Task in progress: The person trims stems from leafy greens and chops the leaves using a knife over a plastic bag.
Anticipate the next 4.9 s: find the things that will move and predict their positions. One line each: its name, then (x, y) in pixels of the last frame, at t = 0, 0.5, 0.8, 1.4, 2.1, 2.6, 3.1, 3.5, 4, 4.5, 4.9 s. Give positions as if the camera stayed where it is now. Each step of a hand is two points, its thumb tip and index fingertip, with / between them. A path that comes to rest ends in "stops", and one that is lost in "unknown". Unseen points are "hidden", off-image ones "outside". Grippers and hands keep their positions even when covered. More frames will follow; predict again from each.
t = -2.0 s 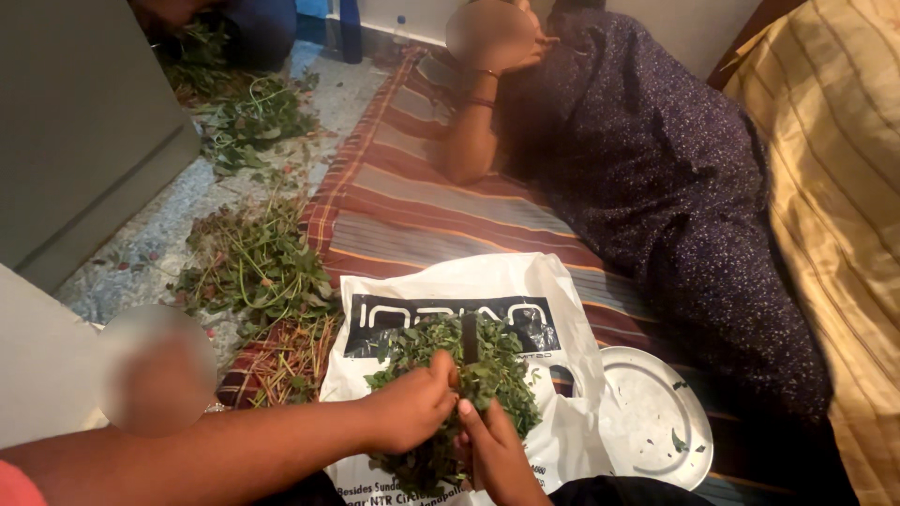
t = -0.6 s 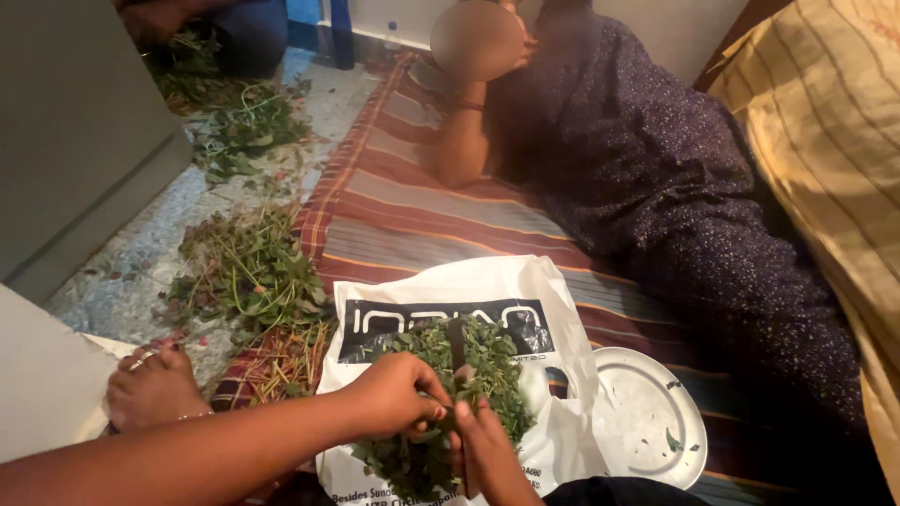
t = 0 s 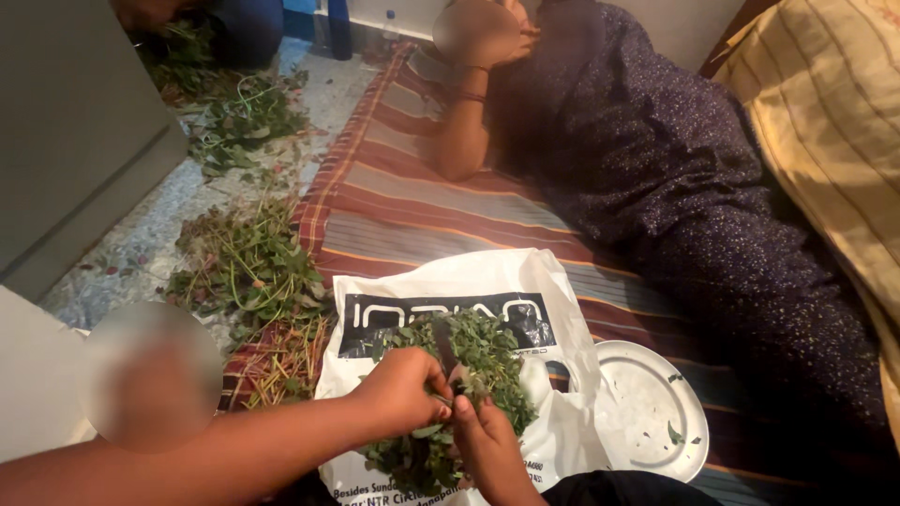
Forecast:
black kitchen knife: (456, 374) (465, 367) (459, 377) (460, 377) (477, 371) (472, 375) (445, 378) (460, 372) (455, 373) (437, 380) (441, 380)
small handful of leafy greens: (444, 403) (438, 394) (452, 401) (450, 405) (458, 397) (448, 408) (437, 405) (427, 413) (439, 406) (432, 412) (423, 395)
left hand: (444, 414)/(440, 398) (435, 398)/(437, 386) (452, 401)/(446, 397) (449, 409)/(444, 402) (459, 394)/(450, 397) (451, 399)/(452, 401) (433, 407)/(432, 393) (426, 404)/(423, 404) (435, 400)/(439, 397) (433, 404)/(430, 406) (409, 396)/(413, 393)
right hand: (463, 401)/(452, 425) (480, 394)/(474, 427) (467, 407)/(458, 424) (471, 403)/(463, 442) (464, 407)/(462, 384) (465, 405)/(452, 391) (442, 408)/(435, 402) (446, 413)/(453, 386) (453, 407)/(450, 396) (446, 407)/(454, 430) (454, 406)/(457, 434)

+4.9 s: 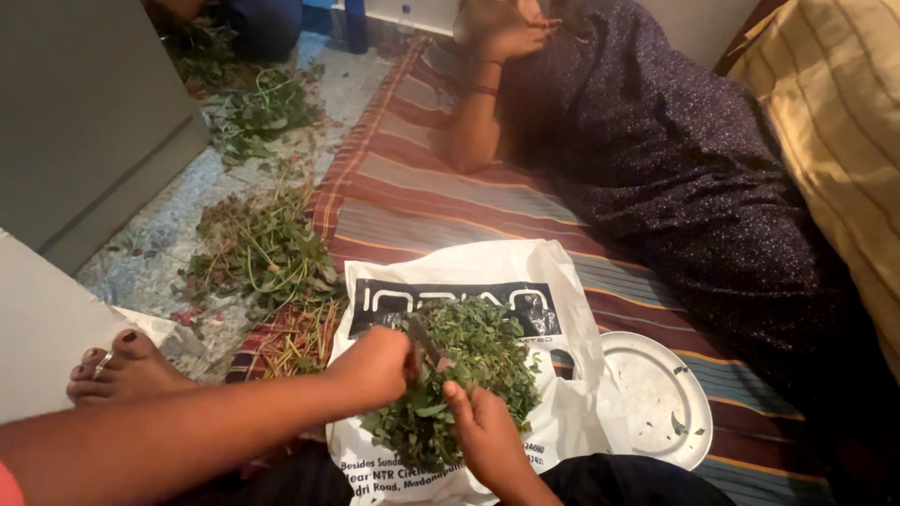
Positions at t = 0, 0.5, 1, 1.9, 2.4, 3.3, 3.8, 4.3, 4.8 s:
black kitchen knife: (439, 363) (454, 358) (451, 355) (446, 359) (435, 368) (447, 361) (429, 373) (453, 352) (476, 357)
small handful of leafy greens: (420, 377) (433, 389) (443, 378) (432, 394) (434, 393) (440, 389) (431, 391) (438, 383) hidden
left hand: (407, 376)/(411, 375) (423, 389)/(418, 388) (437, 369)/(436, 377) (434, 386)/(435, 394) (433, 395)/(428, 401) (428, 386)/(434, 385) (417, 399)/(423, 396) (413, 379)/(433, 369) (341, 413)/(361, 380)
right hand: (450, 387)/(453, 416) (455, 381)/(467, 378) (441, 396)/(446, 377) (445, 387)/(441, 378) (438, 393)/(427, 404) (445, 391)/(440, 394) (437, 398)/(433, 407) (462, 397)/(473, 375) (498, 369)/(506, 376)

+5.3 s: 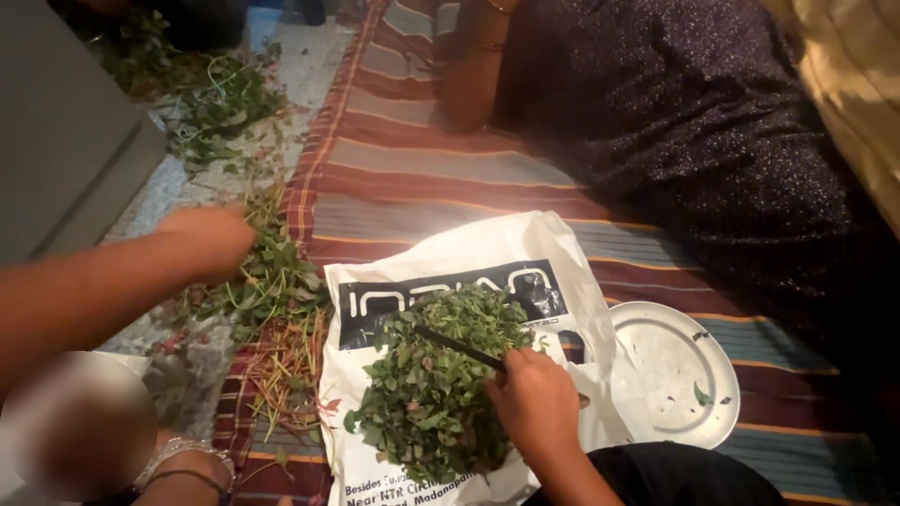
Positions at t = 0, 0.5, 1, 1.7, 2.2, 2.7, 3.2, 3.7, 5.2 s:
black kitchen knife: (481, 357) (465, 364) (473, 364) (472, 365) (470, 369) (474, 366) (481, 366) (478, 370) (459, 353)
bunch of long-stemmed greens: hidden hidden hidden (235, 274) (236, 269) (228, 245) (165, 174) (137, 148) (364, 406)
left hand: (227, 274)/(234, 253) (256, 255)/(224, 283) (258, 277)/(219, 294) (247, 276)/(229, 291) (248, 258)/(219, 268) (217, 219)/(217, 209) (155, 164)/(160, 167) (138, 137)/(144, 135) (352, 436)/(356, 447)
right hand: (489, 386)/(508, 382) (486, 388)/(488, 384) (480, 387)/(497, 384) (486, 393)/(489, 386) (479, 391)/(489, 378) (483, 394)/(489, 387) (485, 394)/(490, 382) (483, 400)/(488, 385) (446, 361)/(421, 347)

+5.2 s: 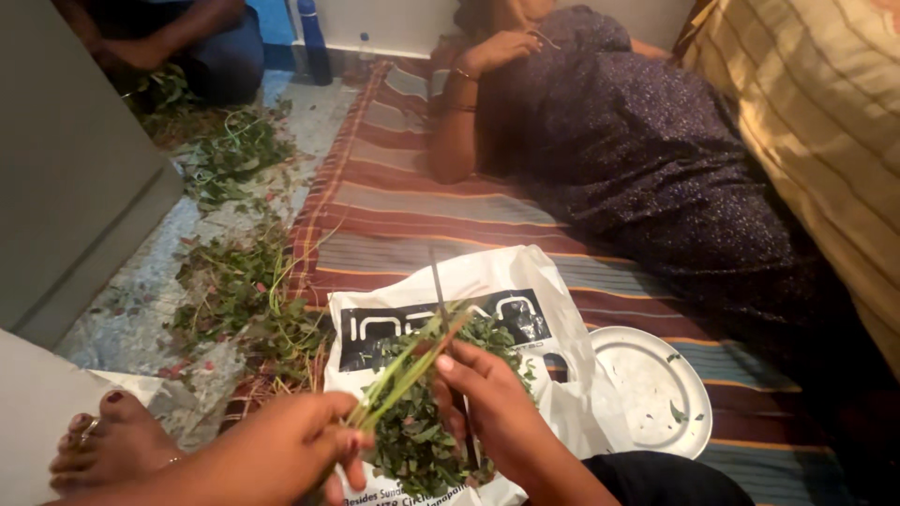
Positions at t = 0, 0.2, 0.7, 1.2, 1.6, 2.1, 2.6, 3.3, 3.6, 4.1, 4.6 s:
black kitchen knife: (453, 358) (480, 365) (476, 389) (487, 396) (498, 385) (502, 388) (487, 391) (488, 400) (486, 402) (461, 411) (437, 421)
bunch of long-stemmed greens: (368, 410) (362, 442) (370, 443) (412, 476) (405, 452) (384, 441) (423, 442) (420, 447) (420, 457) (423, 452) (410, 459)
left hand: (357, 439)/(360, 451) (344, 474)/(350, 480) (361, 465)/(371, 470) unknown
right hand: (442, 364)/(420, 356) (456, 369)/(441, 372) (449, 423)/(433, 429) (454, 417)/(432, 415) (471, 388)/(441, 380) (479, 381)/(457, 360) (450, 402)/(433, 380) (444, 412)/(427, 404) (447, 414)/(428, 406) (421, 438)/(412, 443) (404, 478)/(414, 490)

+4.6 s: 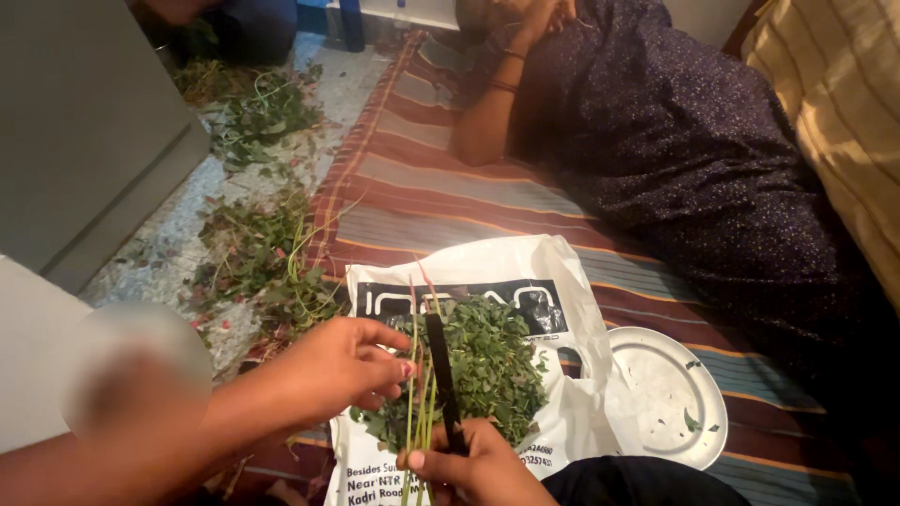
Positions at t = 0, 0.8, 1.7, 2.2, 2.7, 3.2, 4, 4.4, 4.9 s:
black kitchen knife: (449, 408) (470, 406) (492, 400) (491, 400) (485, 399) (476, 400) (471, 406) (454, 416) (467, 385)
bunch of long-stemmed greens: (419, 443) (427, 445) (431, 437) (432, 444) (432, 436) (436, 443) (415, 417) (404, 427) (351, 412)
left hand: (411, 371)/(409, 353) (426, 416)/(427, 412) (428, 417)/(423, 420) (425, 432)/(421, 433) (425, 424)/(432, 430) (430, 431)/(422, 439) (405, 346)/(404, 366) (393, 320)/(399, 336) (391, 348)/(399, 360)
right hand: (411, 461)/(419, 473) (427, 450)/(446, 464) (435, 444)/(450, 410) (434, 450)/(450, 412) (434, 447)/(446, 424) (435, 455)/(440, 435) (422, 455)/(437, 463) (419, 473)/(437, 475) (478, 390)/(474, 417)

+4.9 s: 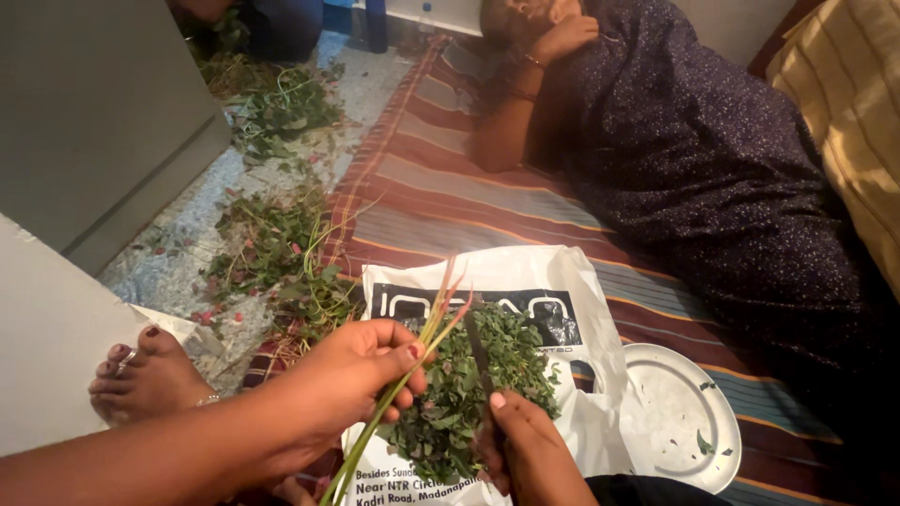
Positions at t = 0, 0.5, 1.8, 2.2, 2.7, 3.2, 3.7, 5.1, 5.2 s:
black kitchen knife: (488, 394) (457, 391) (297, 408) (306, 409) (312, 410) (320, 419) (329, 427) (462, 426) (465, 423)
bunch of long-stemmed greens: (377, 415) (371, 436) (252, 455) (280, 439) (274, 450) (258, 463) (232, 481) (372, 471) (383, 464)
left hand: (419, 352)/(425, 365) (422, 413)/(427, 430) (295, 426)/(294, 447) (317, 410)/(319, 420) (319, 417)/(322, 425) (313, 424)/(308, 424) (294, 415)/(299, 418) (429, 449)/(437, 444) (429, 448)/(443, 440)
right hand: (498, 399)/(494, 426) (463, 419)/(433, 417) (307, 413)/(294, 441) (319, 393)/(315, 417) (316, 403)/(319, 425) (312, 406)/(326, 433) (327, 396)/(337, 443) (460, 438)/(438, 438) (464, 431)/(447, 443)

